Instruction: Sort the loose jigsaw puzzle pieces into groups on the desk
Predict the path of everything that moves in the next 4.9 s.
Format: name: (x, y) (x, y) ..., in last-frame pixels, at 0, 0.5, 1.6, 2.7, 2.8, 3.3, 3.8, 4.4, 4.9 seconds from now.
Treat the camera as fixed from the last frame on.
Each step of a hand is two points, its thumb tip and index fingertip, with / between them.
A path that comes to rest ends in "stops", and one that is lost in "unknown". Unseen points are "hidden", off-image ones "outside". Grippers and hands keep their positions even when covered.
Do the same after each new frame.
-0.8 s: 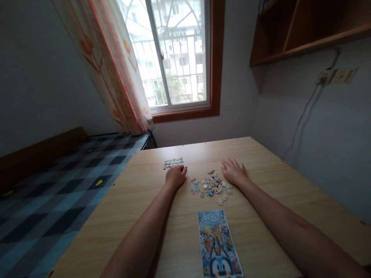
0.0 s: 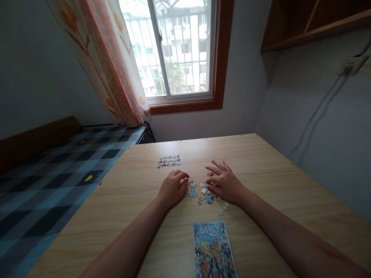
left hand: (187, 180)/(189, 180) (186, 183)/(190, 184) (189, 185)/(193, 185) (189, 185)/(193, 183) (190, 186)/(194, 185) (197, 189)/(199, 186) (200, 192)/(202, 185) (159, 170)/(159, 167) (155, 173)/(156, 172)
right hand: (209, 186)/(207, 184) (223, 169)/(223, 169) (224, 181)/(218, 177) (219, 185)/(221, 185) (218, 180)/(221, 181) (206, 188)/(206, 186) (204, 187)/(207, 188) (227, 169)/(221, 165) (229, 168)/(224, 167)

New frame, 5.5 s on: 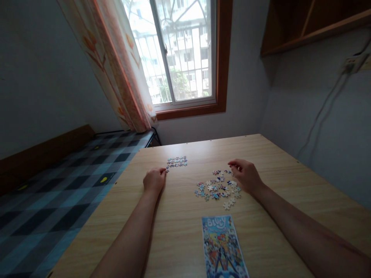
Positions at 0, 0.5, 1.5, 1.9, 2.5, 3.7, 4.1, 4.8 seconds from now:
pale multicolored jigsaw piece: hidden hidden hidden hidden hidden (196, 214) (196, 214) (185, 189)
left hand: (165, 171)/(166, 171) (166, 171)/(165, 170) (162, 170)/(162, 168) (164, 170)/(164, 169) (164, 171)/(164, 169) (161, 168)/(163, 167) (187, 186)/(188, 188) (182, 193)/(181, 195)
right hand: (233, 167)/(228, 166) (235, 165)/(231, 164) (223, 175)/(225, 177) (222, 179)/(226, 180) (225, 180)/(226, 179) (202, 201)/(197, 199) (230, 165)/(227, 164) (229, 167)/(225, 166)

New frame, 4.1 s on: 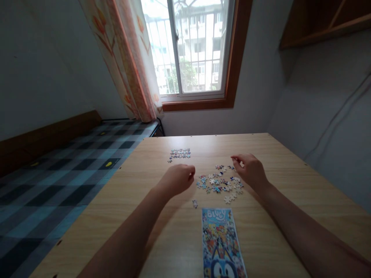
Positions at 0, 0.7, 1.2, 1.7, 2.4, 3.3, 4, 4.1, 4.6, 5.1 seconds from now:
pale multicolored jigsaw piece: (195, 204) (186, 179) (181, 167) (181, 166) (175, 160) stops
left hand: (189, 177)/(190, 179) (183, 182)/(181, 185) (177, 171)/(177, 167) (179, 173)/(180, 169) (174, 170)/(175, 163) (174, 170)/(175, 163) (199, 185)/(192, 184) (199, 187)/(193, 184) (199, 187)/(197, 182) (199, 188)/(192, 187)
right hand: (234, 160)/(231, 159) (232, 162)/(229, 161) (231, 164)/(228, 163) (230, 165)/(226, 164) (228, 166)/(225, 164) (229, 166)/(225, 165) (236, 176)/(231, 176) (235, 181)/(229, 178) (232, 181)/(230, 183) (231, 181)/(227, 179)

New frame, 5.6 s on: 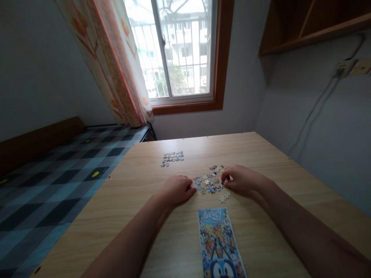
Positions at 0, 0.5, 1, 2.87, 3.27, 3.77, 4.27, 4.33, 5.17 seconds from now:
light blue jigsaw piece: hidden hidden hidden hidden hidden (204, 207) (186, 196) (182, 190) (178, 175)
left hand: (195, 190)/(187, 193) (195, 190)/(187, 192) (196, 183)/(189, 191) (195, 185)/(188, 192) (189, 177)/(186, 183) (201, 199)/(190, 199) (183, 193)/(174, 193) (179, 188)/(171, 189) (186, 186)/(179, 186)
right hand: (227, 185)/(224, 185) (236, 180)/(236, 178) (239, 179)/(235, 179) (237, 179)/(236, 181) (216, 184)/(215, 185) (223, 165)/(223, 166) stops

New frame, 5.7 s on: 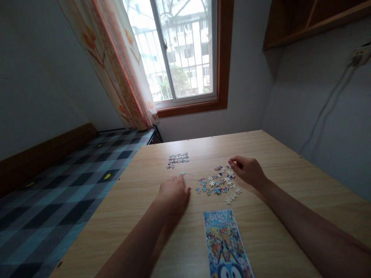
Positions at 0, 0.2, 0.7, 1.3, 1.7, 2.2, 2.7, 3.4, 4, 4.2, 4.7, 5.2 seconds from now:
light blue jigsaw piece: (183, 175) (184, 174) (181, 166) (178, 165) stops
navy and white jigsaw piece: hidden hidden hidden hidden hidden (252, 179) (250, 176) (252, 178) (207, 194) (201, 197) (202, 193) (201, 192)
left hand: (189, 187)/(183, 180) (190, 185)/(183, 178) (186, 175)/(181, 169) (184, 173)/(179, 170) (183, 173)/(178, 170) (183, 172)/(179, 170) (183, 171)/(178, 167) (183, 172)/(178, 169) (183, 174)/(175, 164) (183, 172)/(179, 170) (201, 195)/(202, 193) (200, 195)/(202, 194)
right hand: (231, 163)/(231, 164) (230, 163)/(230, 164) (229, 164)/(229, 165) (228, 165)/(228, 167) (228, 165)/(228, 166) (238, 155)/(238, 156) (258, 182)/(248, 178) (260, 182)/(255, 180) (210, 193)/(210, 193) (206, 188)/(205, 187) (241, 155)/(240, 156) (236, 157)/(235, 158)

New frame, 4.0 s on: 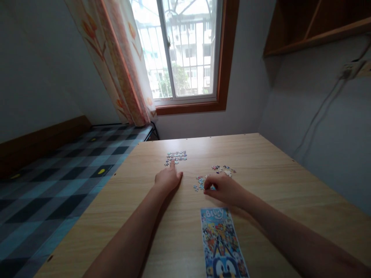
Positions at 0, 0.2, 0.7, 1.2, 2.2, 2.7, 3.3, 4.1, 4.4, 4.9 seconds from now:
navy and white jigsaw piece: (205, 192) (199, 194) (199, 190) (198, 189) (183, 179) (183, 171) (182, 162) stops
left hand: (181, 172)/(173, 161) (181, 170)/(176, 167) (199, 192)/(199, 190) (197, 192)/(199, 191) (179, 178)/(185, 177) unknown
right hand: (208, 191)/(207, 191) (204, 186)/(202, 184) (239, 155)/(237, 156) (233, 157)/(232, 158) (232, 158)/(231, 159) (231, 159)/(230, 160) (230, 160)/(229, 162) stops

